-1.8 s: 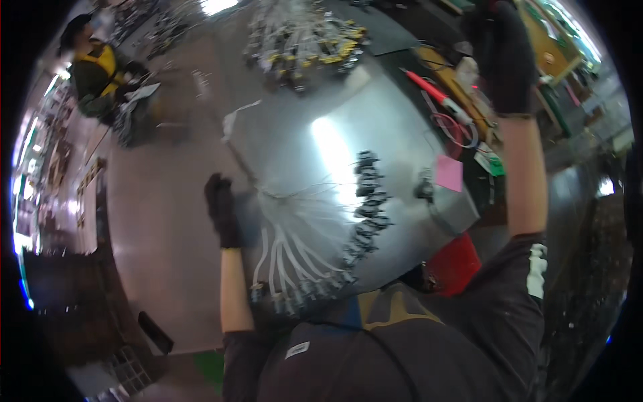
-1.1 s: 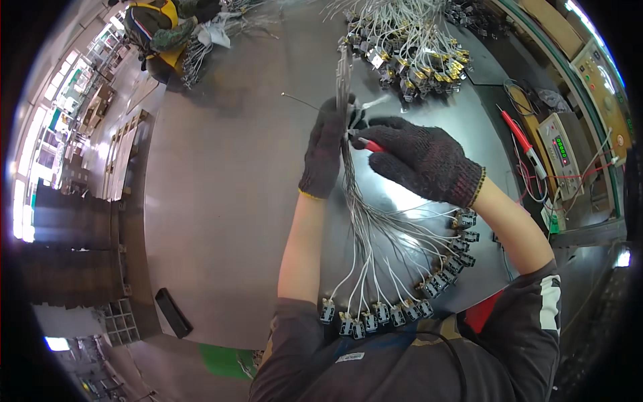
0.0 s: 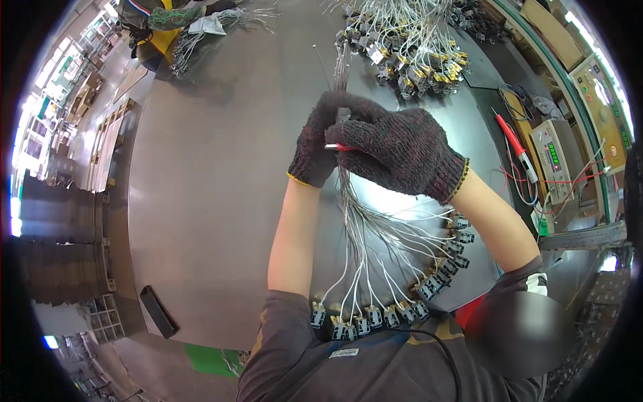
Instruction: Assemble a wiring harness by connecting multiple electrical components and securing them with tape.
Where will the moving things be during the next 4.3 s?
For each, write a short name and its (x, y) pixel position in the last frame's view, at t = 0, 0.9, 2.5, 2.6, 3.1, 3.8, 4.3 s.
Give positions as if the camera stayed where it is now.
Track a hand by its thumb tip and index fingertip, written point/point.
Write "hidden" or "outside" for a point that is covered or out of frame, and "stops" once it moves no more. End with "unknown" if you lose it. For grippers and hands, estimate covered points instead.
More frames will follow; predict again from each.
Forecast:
red and black test clip with red lead: (344, 148) (347, 143) (369, 112) (366, 117) (365, 103) (356, 101) (355, 97)
left hand: (342, 112)/(359, 107) (326, 96)/(338, 85) (327, 87)/(350, 99) (328, 86)/(350, 96) (333, 85)/(347, 106) (330, 86)/(342, 102) (331, 89)/(349, 100)
right hand: (347, 159)/(337, 136) (355, 155)/(351, 137) (369, 125)/(370, 105) (370, 127)/(371, 108) (369, 117)/(372, 103) (360, 115)/(362, 105) (359, 107)/(363, 99)

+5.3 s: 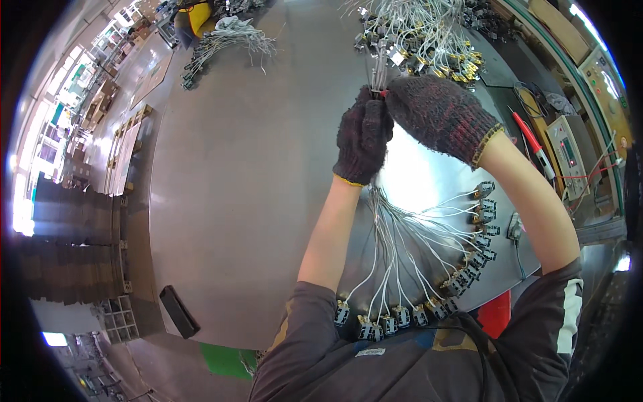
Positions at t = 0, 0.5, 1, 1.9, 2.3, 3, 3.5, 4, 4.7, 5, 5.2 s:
bundle of white wires with black switches: (388, 213) (381, 219) (361, 211) (359, 184) (366, 180) stops
red and black test clip with red lead: (386, 94) (411, 76) stops
red test probe with grey handle: (533, 144) (533, 144) (533, 144) (533, 144) (523, 138) (571, 201) hidden (439, 301) (425, 286) (431, 291) (437, 285)
left hand: (385, 104)/(381, 104) (371, 115)/(363, 103) (285, 293)/(287, 279) (301, 286)/(267, 267) (303, 327)/(295, 320) (362, 345)/(356, 337) (405, 355)/(406, 339) (457, 348)/(455, 315) (441, 320)/(429, 293) (444, 328)/(443, 299) (447, 324)/(449, 296)
right hand: (392, 105)/(404, 103) (491, 115)/(490, 95) (485, 194)/(488, 167) (529, 184)/(548, 168) (529, 157)/(536, 153) unknown

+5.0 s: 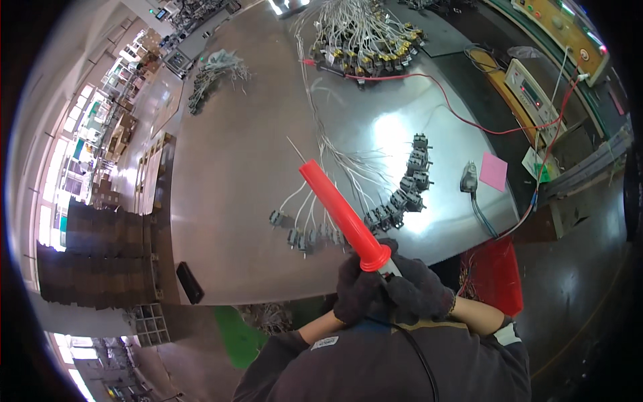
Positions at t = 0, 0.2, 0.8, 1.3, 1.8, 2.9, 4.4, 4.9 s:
red test probe with grey handle: (355, 231) (363, 227) (359, 220) (358, 220) (360, 219) (357, 227) stops
left hand: (373, 271)/(382, 246) (379, 267)/(389, 244) (385, 262)/(389, 241) (382, 260)/(386, 244) (384, 264)/(384, 243) (380, 272)/(381, 247) (379, 266)/(377, 243) (378, 266)/(383, 245)

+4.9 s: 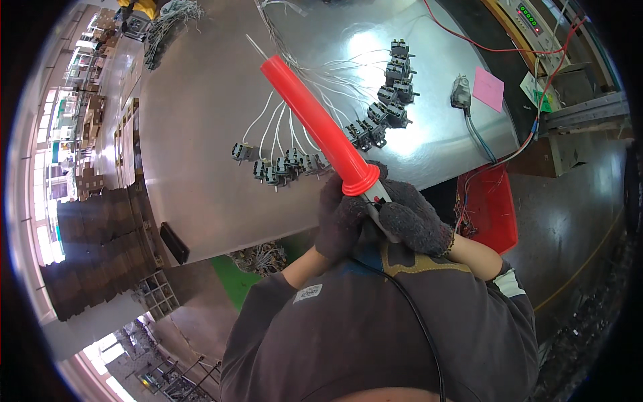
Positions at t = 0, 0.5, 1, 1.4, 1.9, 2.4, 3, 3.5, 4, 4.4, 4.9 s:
red test probe with grey handle: (335, 147) (335, 147) (328, 147) (329, 148) (325, 149) (328, 149) (343, 141) (311, 150) (277, 193) (448, 76) (462, 76)
left hand: (359, 194)/(364, 168) (359, 191)/(363, 168) (354, 194)/(360, 167) (355, 196)/(360, 169) (353, 194)/(363, 170) (352, 195)/(361, 173) (370, 192)/(371, 163) (350, 181)/(359, 158) (350, 172)/(371, 164) (339, 165)/(365, 166) (387, 195)/(394, 194)
right hand: (374, 219)/(368, 199) (374, 220)/(367, 206) (373, 225)/(361, 200) (369, 226)/(361, 200) (367, 226)/(360, 201) (371, 227)/(363, 199) (383, 217)/(367, 203) (356, 207)/(353, 179) (328, 229)/(328, 216) (449, 142)/(421, 135) (453, 134)/(438, 124)

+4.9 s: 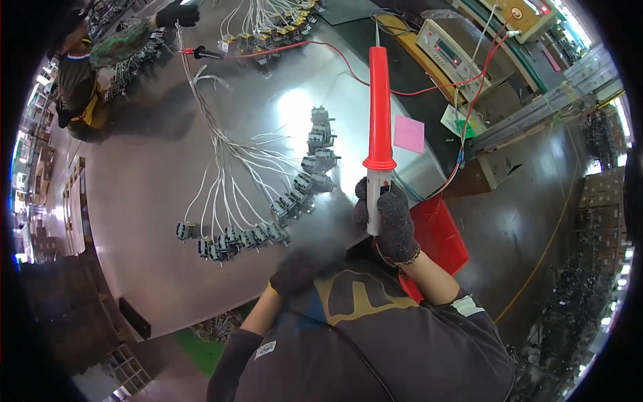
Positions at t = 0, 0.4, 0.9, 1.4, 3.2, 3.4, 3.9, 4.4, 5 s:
bundle of white wires with black switches: (231, 156) (231, 156) (231, 156) (233, 155) (239, 184) (239, 183) (242, 174) (247, 166) (236, 172)
red and black test clip with red lead: (202, 53) (202, 53) (202, 53) (184, 70) (150, 73) (139, 51) (148, 65) (155, 74) (189, 78)
red test probe with grey handle: (380, 136) (412, 84) (389, 66) (405, 76) stops
left hand: (327, 255)/(334, 252) (335, 265)/(343, 255) (164, 78)/(173, 73) (179, 76)/(197, 79) (171, 106)/(190, 114) (169, 105)/(190, 116) (181, 90)/(203, 105) (177, 89)/(200, 92) (160, 94)/(175, 93)
right hand: (375, 196)/(362, 185) (409, 135)/(403, 133) (367, 61)/(377, 46) (190, 69)/(208, 73) (142, 90)/(161, 78) (126, 70)/(144, 56) (147, 84)/(158, 76) (158, 89)/(169, 83) (185, 86)/(199, 75)

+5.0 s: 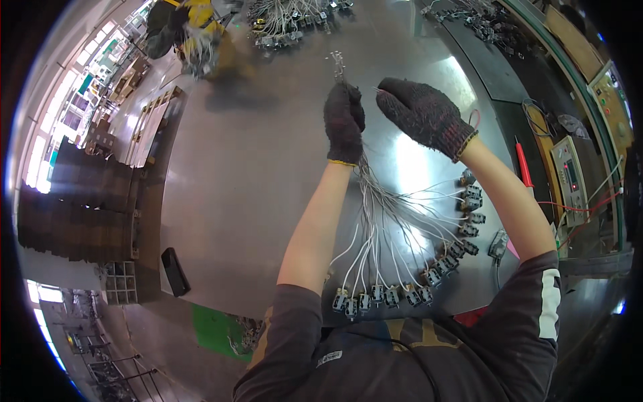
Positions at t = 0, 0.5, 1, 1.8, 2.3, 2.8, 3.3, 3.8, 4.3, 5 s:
bundle of white wires with black switches: (376, 201) (366, 210) (372, 211) (377, 214) (368, 211) (386, 212) (390, 208) (376, 208) (381, 211) (381, 211)
red and black test clip with red lead: (382, 92) (347, 95) (350, 100) (351, 97) (398, 102) (398, 102) (398, 102) (398, 102) (398, 102) hidden
red test probe with grey handle: (525, 173) (525, 173) (525, 173) (525, 173) (525, 173) (525, 173) (525, 173) (523, 182) (536, 175) (387, 264)
left hand: (337, 85)/(352, 94) (317, 98)/(338, 107) (333, 99)/(347, 106) (355, 121)/(338, 116) (285, 307)/(275, 280) (347, 334)/(334, 300) (360, 305)/(329, 276) (321, 312)/(292, 282) (285, 319)/(251, 307) (409, 327)/(422, 285)
right hand: (379, 99)/(386, 93) (349, 104)/(353, 93) (353, 107)/(360, 100) (355, 107)/(366, 102) (523, 203)/(520, 191) (490, 195)/(487, 173) (483, 210)/(483, 198) (518, 207)/(520, 195) (537, 214)/(534, 216) (402, 342)/(423, 290)

